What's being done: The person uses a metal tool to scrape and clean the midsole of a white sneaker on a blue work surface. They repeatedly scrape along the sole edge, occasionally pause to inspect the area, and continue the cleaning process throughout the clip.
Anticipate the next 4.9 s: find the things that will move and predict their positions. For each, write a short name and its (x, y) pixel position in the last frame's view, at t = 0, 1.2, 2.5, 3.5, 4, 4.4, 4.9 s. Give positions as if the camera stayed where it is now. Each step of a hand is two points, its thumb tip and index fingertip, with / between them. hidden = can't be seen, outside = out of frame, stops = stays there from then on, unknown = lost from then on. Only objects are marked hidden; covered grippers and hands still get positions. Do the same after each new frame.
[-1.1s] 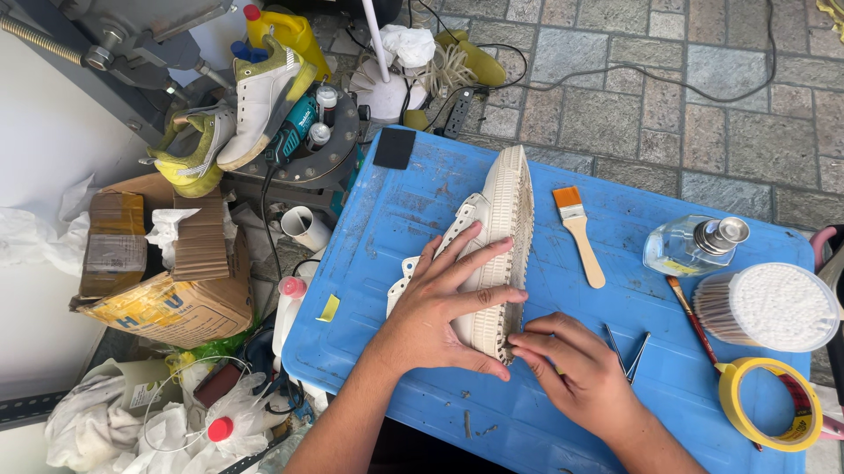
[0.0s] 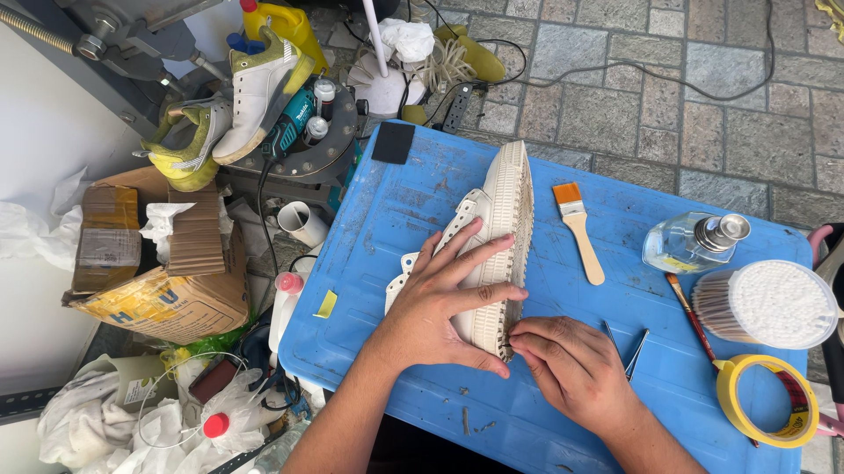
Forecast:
white sneaker with ribbed cream sole: (485, 248) (492, 251) (499, 255) stops
thin flat metal scraping tool: (509, 345) hidden (528, 362) stops
left hand: (500, 387)/(520, 301) (508, 397)/(527, 324) (490, 402)/(542, 323) (503, 400)/(537, 326) stops
right hand: (517, 350)/(520, 335) (544, 369)/(524, 350) (542, 368)/(535, 358) (534, 371)/(532, 354) (529, 373)/(531, 359) (529, 371)/(527, 363) (535, 374)/(526, 367)

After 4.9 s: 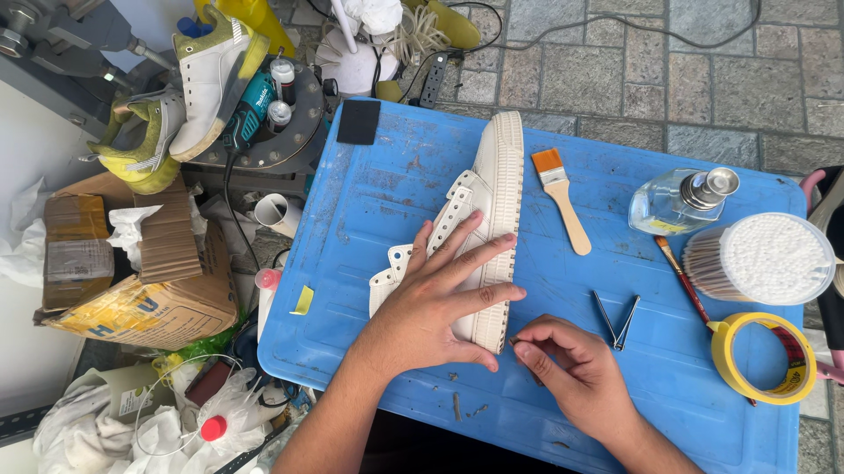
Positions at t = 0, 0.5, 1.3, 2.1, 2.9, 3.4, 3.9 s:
thin flat metal scraping tool: (512, 341) (511, 342) (508, 339) (529, 376) (556, 298) (554, 300) (577, 316)
left hand: (489, 382)/(519, 302) (489, 383)/(520, 303) (488, 382)/(523, 304) (485, 378)/(517, 302) (513, 362)/(513, 298) (498, 339)/(513, 305) (450, 310)/(451, 295)
right hand: (525, 352)/(515, 345) (517, 354)/(512, 346) (534, 345)/(508, 332) (512, 345)/(510, 357) (564, 313)/(559, 293) (560, 318)/(558, 305) (718, 291)/(737, 283)

